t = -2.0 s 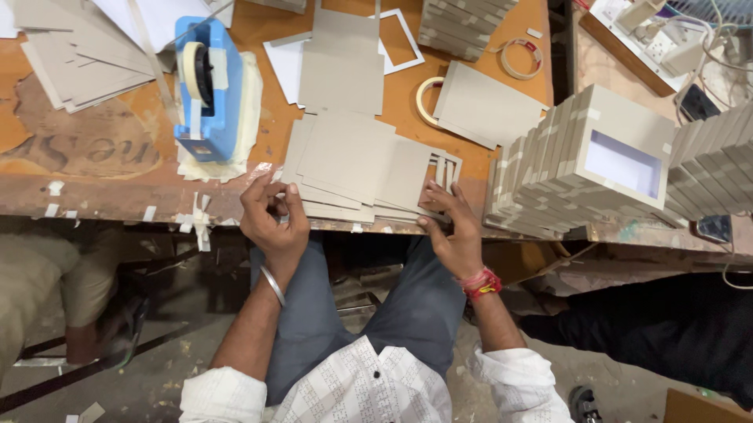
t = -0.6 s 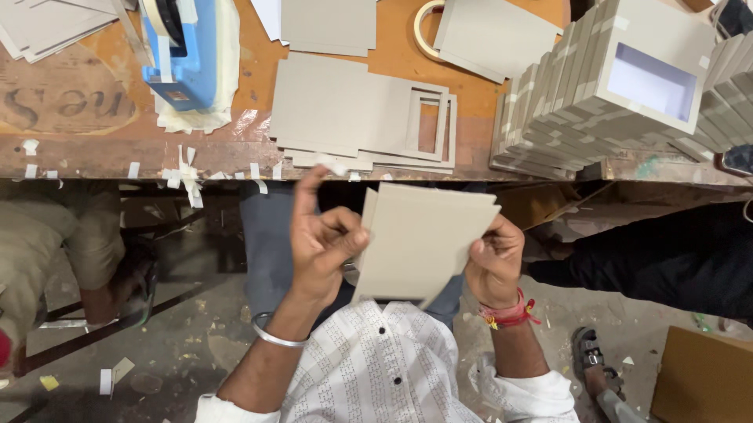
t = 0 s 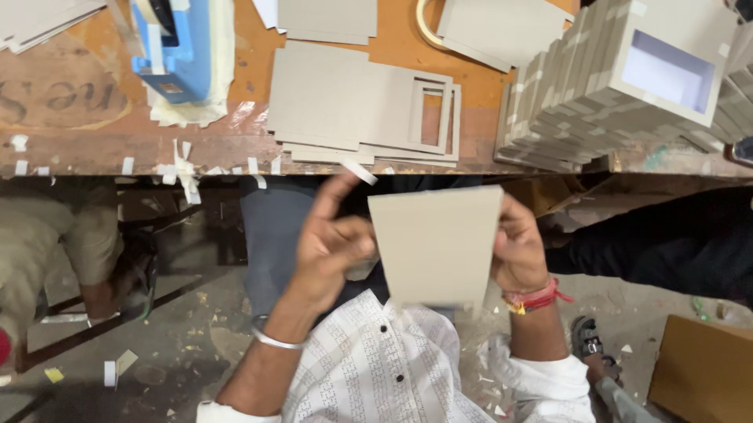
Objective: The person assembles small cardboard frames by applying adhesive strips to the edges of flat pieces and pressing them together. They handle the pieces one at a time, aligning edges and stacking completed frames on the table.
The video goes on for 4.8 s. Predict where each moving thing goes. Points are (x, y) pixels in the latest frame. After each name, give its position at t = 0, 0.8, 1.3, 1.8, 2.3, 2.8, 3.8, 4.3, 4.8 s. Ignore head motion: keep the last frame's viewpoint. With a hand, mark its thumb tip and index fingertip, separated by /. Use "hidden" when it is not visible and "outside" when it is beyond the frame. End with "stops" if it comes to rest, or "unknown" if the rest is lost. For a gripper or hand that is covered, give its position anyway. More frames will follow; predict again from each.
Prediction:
grey cardboard box blank with window: (435, 247) (413, 257) (345, 76) (400, 72) (399, 75) (400, 78) (406, 77) (412, 77) (417, 71)
short strip of white tape: (360, 173) (314, 172) (337, 153) (360, 135) (319, 104) (379, 165) hidden hidden hidden
left hand: (373, 247)/(357, 175) (337, 241)/(311, 174) (292, 152)/(226, 157) (372, 166)/(343, 134) (384, 160)/(310, 109) (380, 170)/(378, 167) (391, 158)/(377, 170) (385, 161)/(356, 169) (392, 150)/(378, 160)
right hand: (497, 244)/(483, 229) (477, 200)/(457, 186) (465, 162)/(505, 90) (372, 160)/(383, 103) (382, 159)/(378, 118) (381, 161)/(378, 119) (378, 155)/(370, 127) (372, 168)/(370, 124) (385, 163)/(377, 114)

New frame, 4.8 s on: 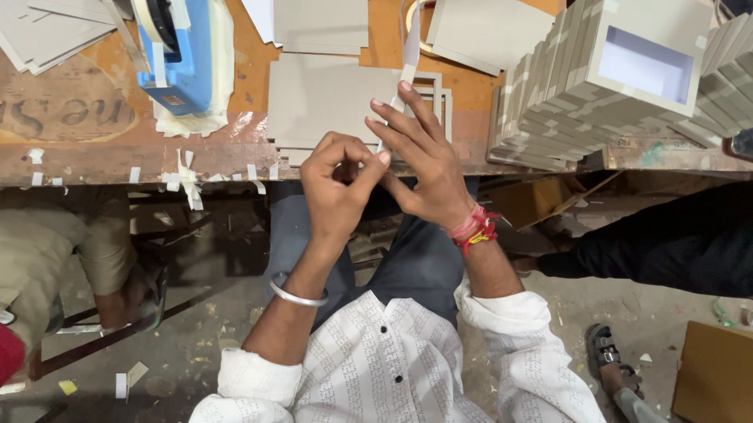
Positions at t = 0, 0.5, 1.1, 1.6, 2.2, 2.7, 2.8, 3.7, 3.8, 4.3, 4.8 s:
grey cardboard box blank with window: (406, 80) (436, 119) (380, 86) (382, 95) (379, 83) (381, 97) (382, 99) (376, 104) (380, 99) (381, 87) (382, 80)
short strip of white tape: hidden hidden hidden hidden hidden hidden hidden hidden hidden (288, 100) (314, 99)
left hand: (385, 155)/(372, 165) (353, 190)/(353, 195) (375, 158)/(375, 129) (364, 152)/(363, 137) (366, 147)/(363, 134) (175, 111)/(147, 103) (154, 93)/(131, 89) (180, 70)/(158, 76) (187, 93)/(145, 83) (328, 149)/(290, 112) (360, 140)/(314, 103)
right hand: (380, 168)/(369, 121) (400, 208)/(424, 207) (365, 160)/(376, 150) (371, 163)/(374, 153) (372, 156)/(379, 126) (368, 158)/(374, 118) (371, 158)/(376, 118) (370, 155)/(375, 112) (371, 156)/(377, 112) (369, 152)/(371, 111) (370, 160)/(365, 117)

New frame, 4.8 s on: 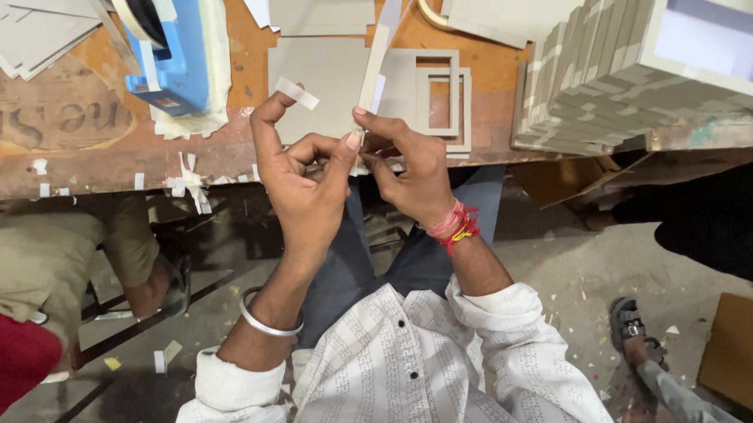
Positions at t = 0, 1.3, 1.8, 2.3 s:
short strip of white tape: (298, 93) (305, 60) (288, 98) (317, 64)
left hand: (353, 138)/(298, 97) (356, 105)/(309, 61) (352, 139)/(295, 97) (353, 108)/(328, 71)
right hand: (368, 154)/(358, 109) (357, 154)/(365, 92) (357, 157)/(369, 96) (358, 159)/(367, 98)

